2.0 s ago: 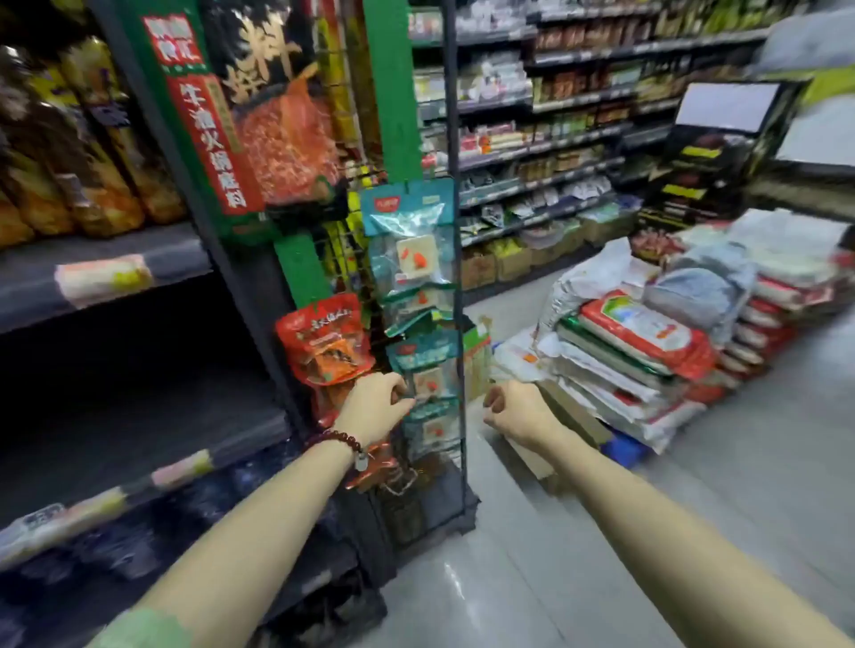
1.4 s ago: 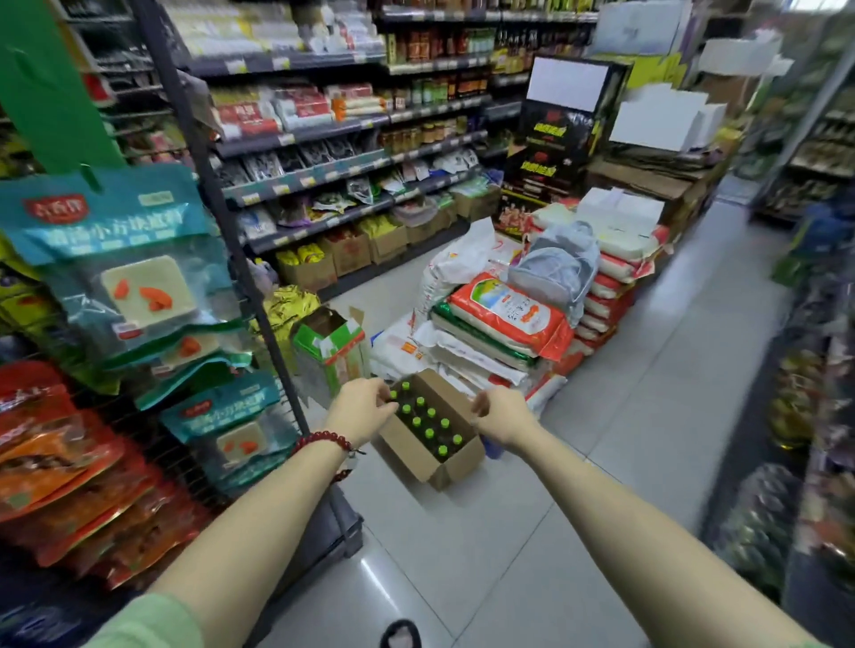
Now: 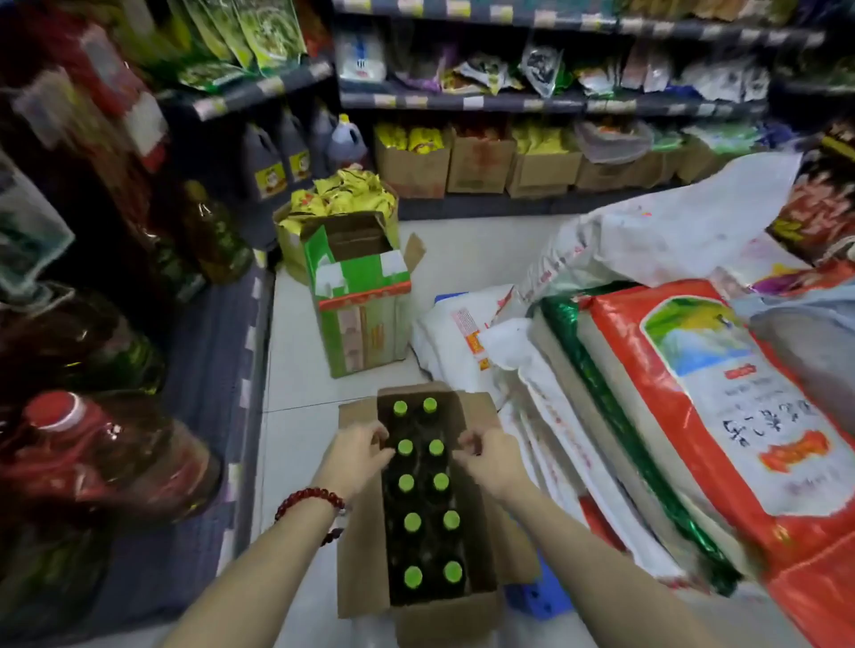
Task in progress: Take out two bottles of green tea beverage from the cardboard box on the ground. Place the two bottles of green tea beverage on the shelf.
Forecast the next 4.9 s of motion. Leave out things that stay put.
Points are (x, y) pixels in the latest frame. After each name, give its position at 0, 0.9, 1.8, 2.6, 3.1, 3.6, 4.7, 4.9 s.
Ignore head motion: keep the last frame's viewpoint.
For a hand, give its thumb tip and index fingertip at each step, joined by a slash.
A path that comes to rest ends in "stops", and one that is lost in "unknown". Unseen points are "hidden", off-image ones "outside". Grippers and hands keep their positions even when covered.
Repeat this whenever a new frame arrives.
green tea bottle with green cap: (405, 458) (406, 454) (410, 450) (398, 253) hidden hidden hidden hidden
green tea bottle with green cap: (436, 460) (434, 458) (437, 447) (499, 250) hidden hidden hidden hidden
left hand: (394, 445)/(389, 436) (408, 448)/(406, 428) (424, 442)/(413, 428) (445, 196)/(431, 140) unknown
right hand: (456, 450)/(458, 444) (430, 456)/(437, 440) (429, 439)/(432, 427) (470, 206)/(480, 168) unknown

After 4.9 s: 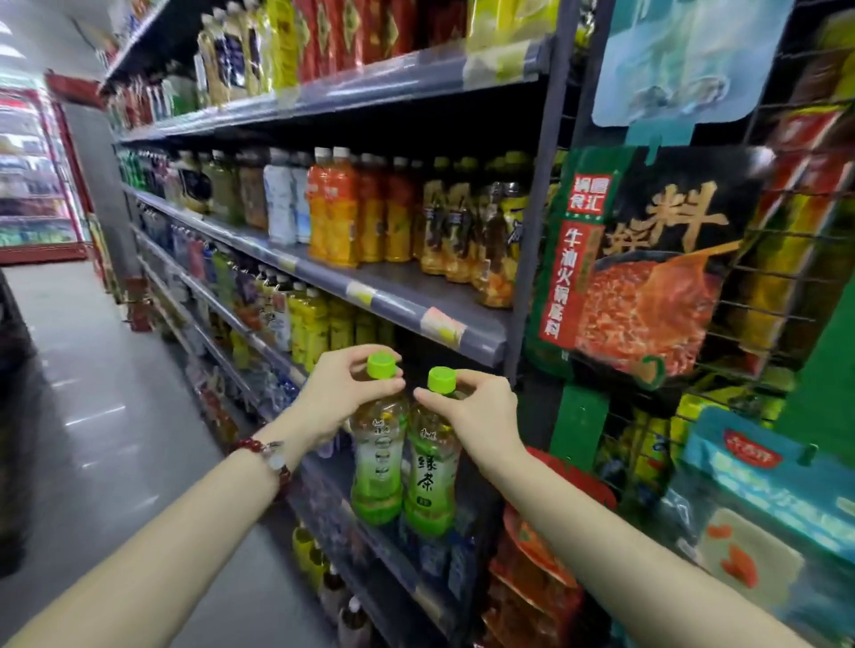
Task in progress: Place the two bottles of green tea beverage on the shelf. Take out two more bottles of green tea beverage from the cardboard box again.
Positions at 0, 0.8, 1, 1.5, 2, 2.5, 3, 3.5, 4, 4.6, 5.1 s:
green tea bottle with green cap: (378, 442) (311, 348) (310, 341) (295, 328) (297, 332) (330, 335) (338, 340) (339, 340) (339, 340) hidden hidden
green tea bottle with green cap: (433, 456) (327, 363) (322, 351) (305, 333) (302, 333) (337, 335) (350, 346) (346, 344) (340, 343) hidden hidden
left hand: (403, 383)/(402, 360) (338, 333)/(338, 315) (336, 328)/(337, 310) (325, 317)/(327, 301) (313, 339)/(328, 312) (340, 348)/(347, 336) (341, 358)/(353, 343) (334, 358)/(331, 360) (378, 399)/(390, 392) outside outside
right hand: (413, 390)/(429, 381) (336, 335)/(342, 330) (331, 330)/(336, 322) (323, 314)/(339, 309) (314, 338)/(343, 314) (340, 344)/(372, 329) (344, 366)/(370, 356) (351, 371)/(368, 369) (398, 427)/(419, 416) outside outside

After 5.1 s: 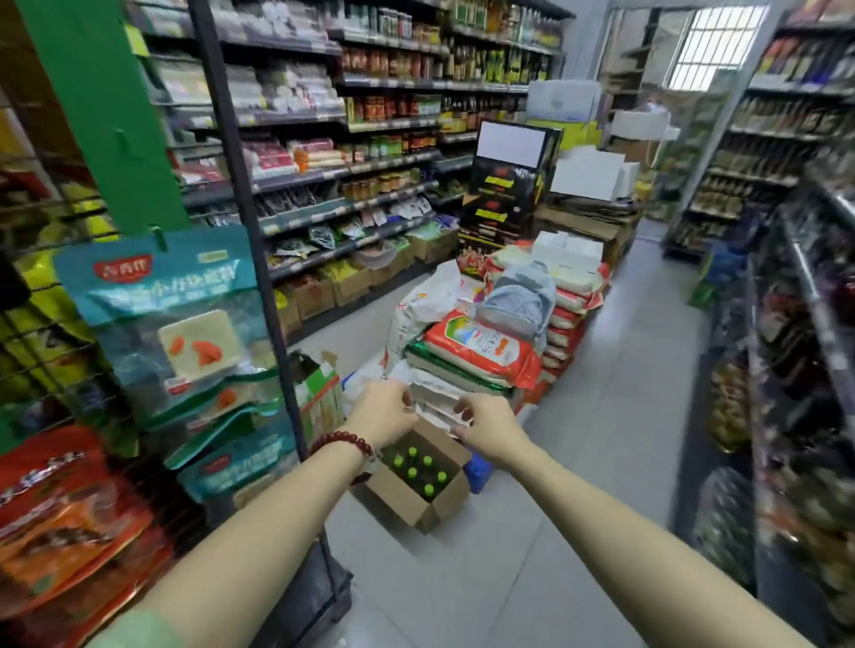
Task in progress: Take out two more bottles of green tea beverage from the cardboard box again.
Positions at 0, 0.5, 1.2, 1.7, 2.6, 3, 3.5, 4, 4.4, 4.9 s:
green tea bottle with green cap: (398, 466) (398, 466) (398, 466) (398, 466) (396, 460) (397, 460) (401, 428) (403, 342) (398, 259) (418, 223)
green tea bottle with green cap: (412, 458) (412, 458) (412, 458) (412, 458) (410, 456) (411, 456) (415, 417) (422, 334) (424, 253) (440, 216)
left hand: (415, 408)/(411, 403) (426, 362)/(418, 362) (418, 401)/(408, 401) (403, 452)/(396, 449) (400, 453)/(390, 449) (401, 450)/(398, 449) (405, 413)/(399, 410) (406, 325)/(400, 320) (405, 229)/(390, 229) (410, 182)/(403, 180)
right hand: (448, 421)/(454, 410) (457, 359)/(459, 356) (448, 393)/(447, 391) (417, 445)/(416, 440) (405, 451)/(404, 446) (405, 455)/(403, 451) (409, 410)/(406, 407) (411, 323)/(408, 319) (409, 239)/(410, 231) (416, 185)/(412, 181)

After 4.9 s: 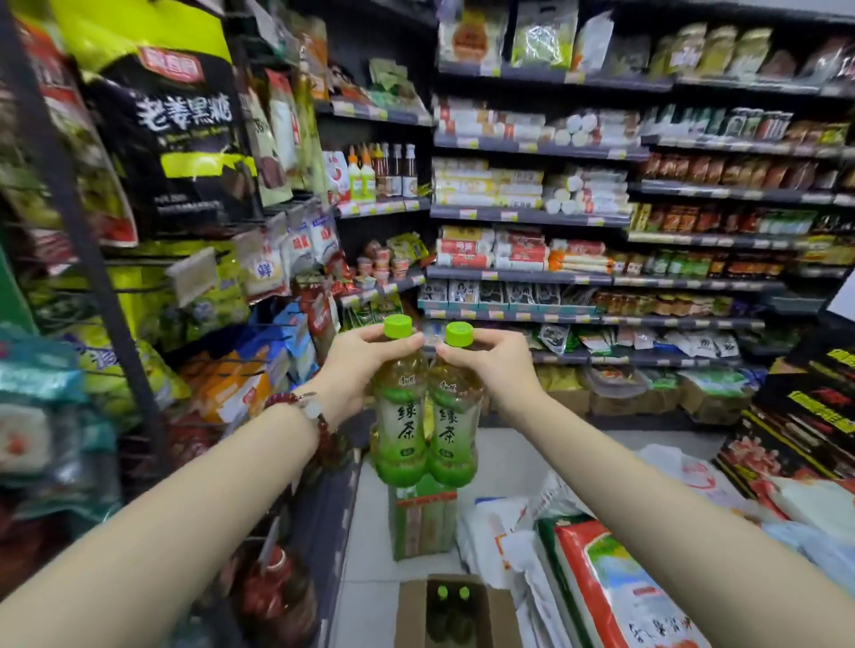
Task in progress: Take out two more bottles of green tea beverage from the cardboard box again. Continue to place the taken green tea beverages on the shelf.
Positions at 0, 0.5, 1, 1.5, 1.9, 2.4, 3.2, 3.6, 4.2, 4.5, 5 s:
green tea bottle with green cap: (399, 405) (163, 527) outside outside outside outside outside outside outside outside outside
green tea bottle with green cap: (454, 408) (277, 483) outside outside outside outside outside outside outside outside outside
left hand: (424, 344)/(421, 337) (216, 406)/(215, 390) outside outside outside outside outside outside outside outside outside
right hand: (433, 350)/(439, 341) (237, 408)/(247, 390) outside outside outside outside outside outside outside outside outside

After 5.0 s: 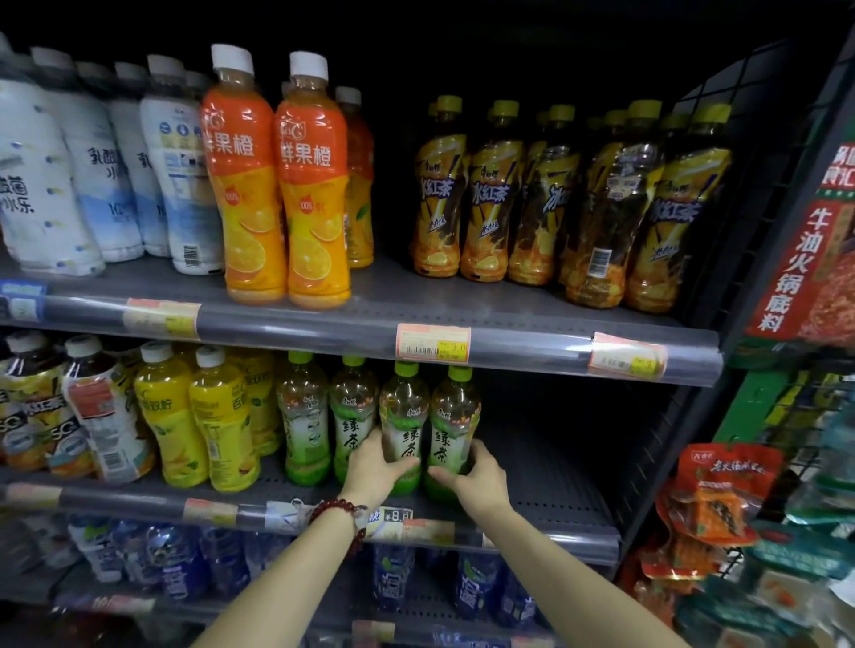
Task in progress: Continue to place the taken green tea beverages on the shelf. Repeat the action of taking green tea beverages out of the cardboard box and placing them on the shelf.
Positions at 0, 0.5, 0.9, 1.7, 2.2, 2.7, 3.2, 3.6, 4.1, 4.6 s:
left hand: (419, 458)/(394, 431) (411, 459)/(383, 427) (404, 463)/(381, 438) (746, 579)/(734, 567) outside outside outside outside outside outside
right hand: (428, 470)/(451, 446) (436, 472)/(463, 452) (452, 470)/(464, 455) (792, 608)/(783, 593) outside outside outside outside outside outside

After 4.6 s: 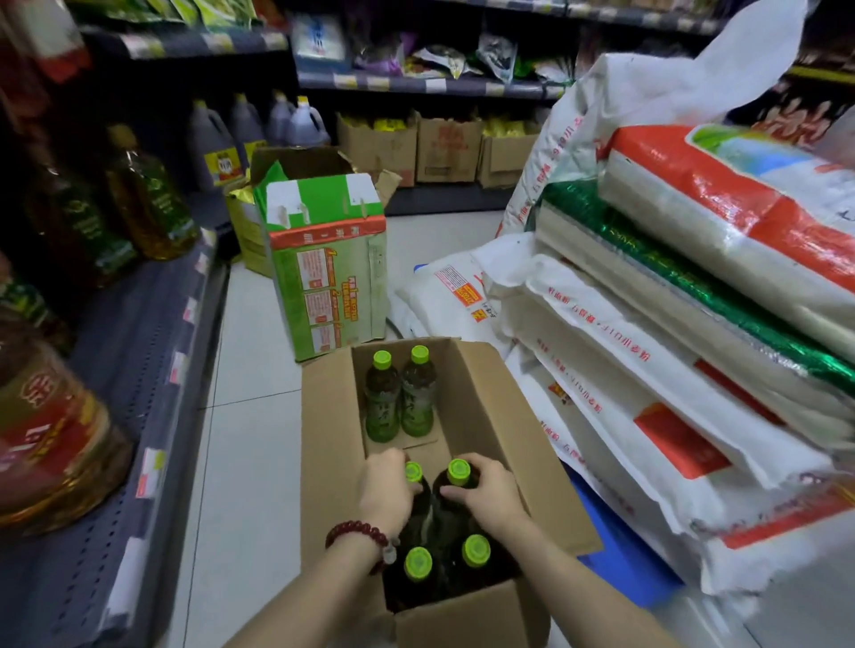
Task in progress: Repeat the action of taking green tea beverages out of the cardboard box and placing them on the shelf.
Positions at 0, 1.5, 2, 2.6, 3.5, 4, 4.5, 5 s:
green tea bottle with green cap: (413, 497) (418, 218) hidden hidden hidden hidden hidden hidden
green tea bottle with green cap: (454, 500) (515, 205) hidden hidden hidden hidden hidden hidden
left hand: (420, 483)/(405, 466) (459, 210)/(426, 198) unknown
right hand: (439, 491)/(452, 464) (476, 187)/(483, 162) unknown

